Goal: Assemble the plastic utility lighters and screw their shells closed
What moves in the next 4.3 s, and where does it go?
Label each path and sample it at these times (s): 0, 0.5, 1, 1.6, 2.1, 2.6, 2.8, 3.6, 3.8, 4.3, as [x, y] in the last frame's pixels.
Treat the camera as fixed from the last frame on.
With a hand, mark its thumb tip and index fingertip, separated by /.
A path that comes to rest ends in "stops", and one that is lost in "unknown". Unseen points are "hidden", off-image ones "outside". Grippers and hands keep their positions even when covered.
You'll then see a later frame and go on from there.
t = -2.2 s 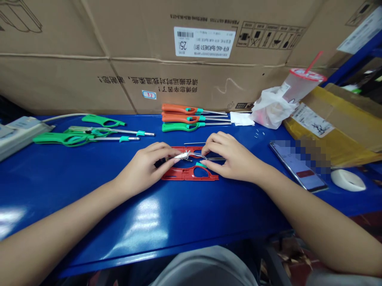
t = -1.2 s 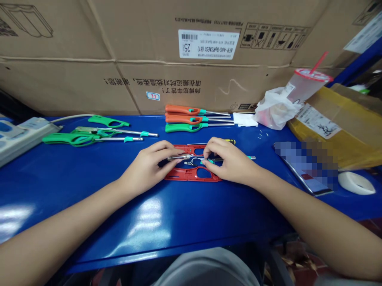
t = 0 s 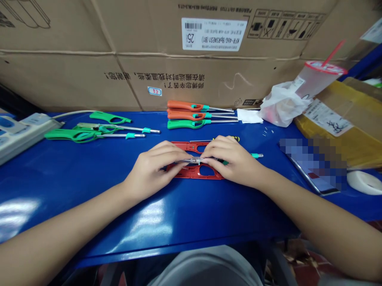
left hand: [187, 162]/[197, 161] [185, 164]/[194, 158] [186, 164]/[193, 159] [183, 158]/[188, 152] [182, 158]/[189, 151] [185, 159]/[190, 154] [186, 160]/[191, 155] [193, 182]/[192, 168] [193, 184]/[191, 171] [192, 172]/[199, 165]
right hand: [202, 161]/[201, 164] [204, 162]/[204, 165] [203, 162]/[205, 166] [202, 164]/[204, 162] [208, 160]/[208, 157] [209, 154]/[210, 157] [209, 156]/[210, 158] [207, 157]/[209, 160] [207, 157]/[209, 160] [203, 165]/[208, 166]

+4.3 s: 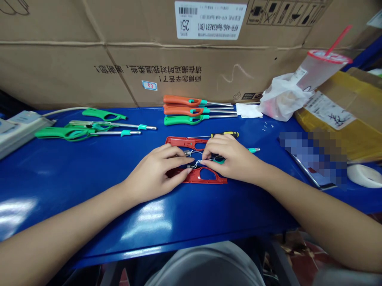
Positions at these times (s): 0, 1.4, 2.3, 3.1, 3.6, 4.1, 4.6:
lighter mechanism with fuel tank, wires and metal tube: [210, 159] [217, 161] [216, 163] [217, 167] [217, 168] [212, 169] [214, 168]
teal plastic trigger: [219, 161] [217, 150] stops
left hand: [189, 169]/[197, 162] [189, 172]/[186, 170] [182, 160]/[180, 156] [185, 188]/[189, 184] stops
right hand: [201, 162]/[206, 163] [220, 153]/[217, 151] [225, 162]/[221, 163] [228, 168]/[229, 168] [227, 167]/[225, 169] [215, 170]/[216, 171] [224, 167]/[222, 165]

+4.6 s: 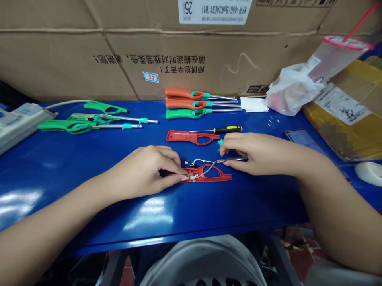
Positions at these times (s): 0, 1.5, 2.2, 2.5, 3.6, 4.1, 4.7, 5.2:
red lighter shell half: [198, 175] [190, 166] [190, 165] [190, 165] [189, 165] [191, 164] stops
left hand: [186, 178]/[193, 179] [182, 171]/[186, 170] [183, 171]/[186, 168] [182, 173]/[192, 171] [189, 164]/[191, 160] [191, 164]/[191, 164] [191, 163]/[191, 163] [194, 166]/[196, 165]
right hand: [226, 162]/[224, 160] [219, 163]/[216, 163] [209, 167]/[207, 172] [209, 166]/[206, 171] [214, 157]/[208, 161] [225, 146]/[218, 141] [220, 146]/[219, 146] [209, 137]/[217, 137]

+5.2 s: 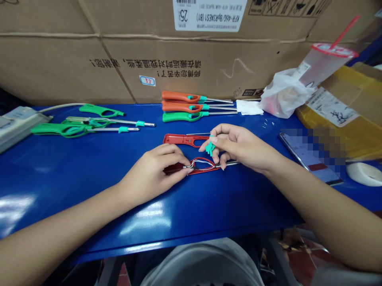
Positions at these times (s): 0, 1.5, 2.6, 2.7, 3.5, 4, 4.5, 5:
red lighter shell half: [189, 167] [187, 170] [189, 171] [189, 171] [191, 174] [192, 176] [195, 177] [197, 180]
lighter mechanism with fuel tank, wires and metal tube: [215, 165] [213, 169] [213, 168] [213, 168] [215, 171] [218, 175] [220, 174] [225, 179]
teal plastic trigger: [210, 148] [213, 151] [208, 155] [207, 153] [203, 164] [202, 171] [203, 169] [207, 173]
left hand: [190, 169]/[192, 168] [190, 166]/[198, 162] [189, 169]/[194, 165] [189, 169]/[195, 165] [190, 171]/[196, 166] [192, 173]/[198, 169] [189, 168]/[201, 164] [193, 173]/[212, 164]
right hand: [205, 140]/[213, 140] [207, 155]/[200, 157] [204, 156]/[193, 151] [203, 157]/[195, 150] [200, 173]/[203, 163] [199, 175]/[200, 170] [198, 177]/[202, 167] [201, 177]/[205, 170]

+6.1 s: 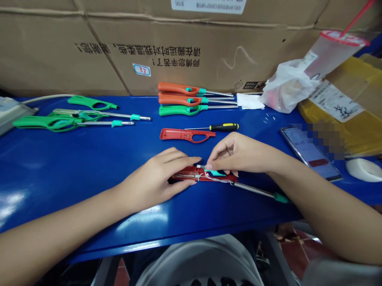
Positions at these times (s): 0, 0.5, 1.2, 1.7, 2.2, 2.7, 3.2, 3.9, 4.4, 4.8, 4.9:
red lighter shell half: [200, 175] [199, 173] [194, 167] [190, 164] [187, 161] [184, 157] stops
lighter mechanism with fuel tank, wires and metal tube: [232, 183] [231, 179] [223, 167] [216, 162] [212, 160] [213, 153] [210, 154] stops
teal plastic trigger: [214, 172] [214, 172] [209, 165] [202, 160] [198, 157] [193, 153] [189, 152] [189, 151] [189, 151] [192, 151] [192, 151]
left hand: [194, 180]/[205, 161] [194, 180]/[204, 170] [191, 174]/[199, 164] [188, 172]/[196, 162] [186, 169]/[194, 160] [181, 163]/[188, 155] [178, 162]/[185, 155] [177, 161]/[183, 155] [178, 160]/[185, 154] [181, 163]/[188, 153] [185, 164]/[193, 159]
right hand: [203, 176]/[209, 173] [205, 174]/[208, 174] [195, 164]/[211, 158] [213, 160]/[211, 166] [206, 160]/[208, 160] [222, 155]/[220, 156] [217, 153]/[217, 159] [214, 150]/[211, 157] [217, 151]/[213, 159] [206, 150]/[201, 150] [204, 155]/[201, 156]

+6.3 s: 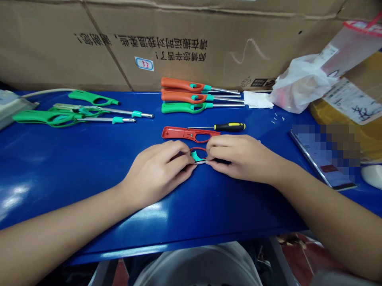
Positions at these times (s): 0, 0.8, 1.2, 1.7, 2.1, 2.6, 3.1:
teal plastic trigger: [196, 156] [195, 155] [195, 152] stops
left hand: [193, 165]/[191, 163] [194, 163]/[193, 163] [194, 158]/[192, 160] [192, 154]/[193, 158] [193, 154]/[193, 142] [190, 154]/[191, 144] [191, 154]/[193, 146]
right hand: [210, 161]/[211, 164] [208, 157]/[209, 164] [208, 155]/[208, 160] [205, 155]/[206, 157] stops

